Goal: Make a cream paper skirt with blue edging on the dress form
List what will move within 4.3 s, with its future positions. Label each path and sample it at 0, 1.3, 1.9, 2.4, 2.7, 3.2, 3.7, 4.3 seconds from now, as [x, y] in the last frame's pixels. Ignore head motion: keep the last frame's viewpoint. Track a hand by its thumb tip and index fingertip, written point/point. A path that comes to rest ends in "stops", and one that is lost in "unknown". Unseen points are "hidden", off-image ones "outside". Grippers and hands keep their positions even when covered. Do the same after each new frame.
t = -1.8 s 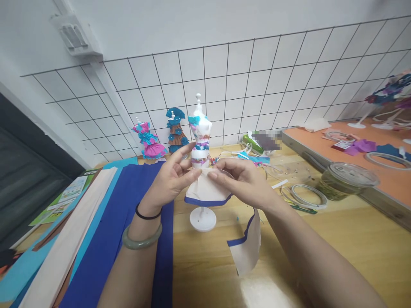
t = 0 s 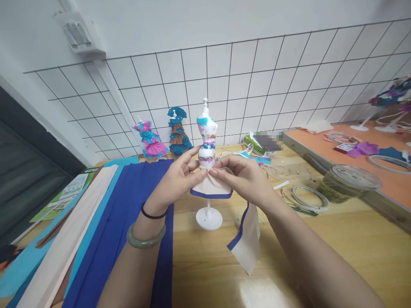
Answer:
white miniature dress form: [207, 154] [207, 155] [207, 154] [193, 150] [193, 152] [199, 150] [215, 162] [258, 208]
cream paper strip with blue edging: [211, 187] [212, 185] [212, 185] [197, 174] [198, 175] [205, 181] [218, 198] [245, 237]
left hand: [209, 170]/[204, 146] [211, 166]/[212, 149] [211, 165]/[211, 148] [199, 155]/[201, 145] [200, 156]/[203, 152] [201, 162]/[205, 142] [218, 177]/[221, 150] [253, 222]/[259, 187]
right hand: [211, 172]/[213, 174] [211, 171]/[213, 170] [212, 172]/[214, 165] [208, 179]/[201, 175] [207, 186]/[198, 186] [217, 170]/[216, 163] [246, 193]/[242, 187] [284, 216]/[262, 193]

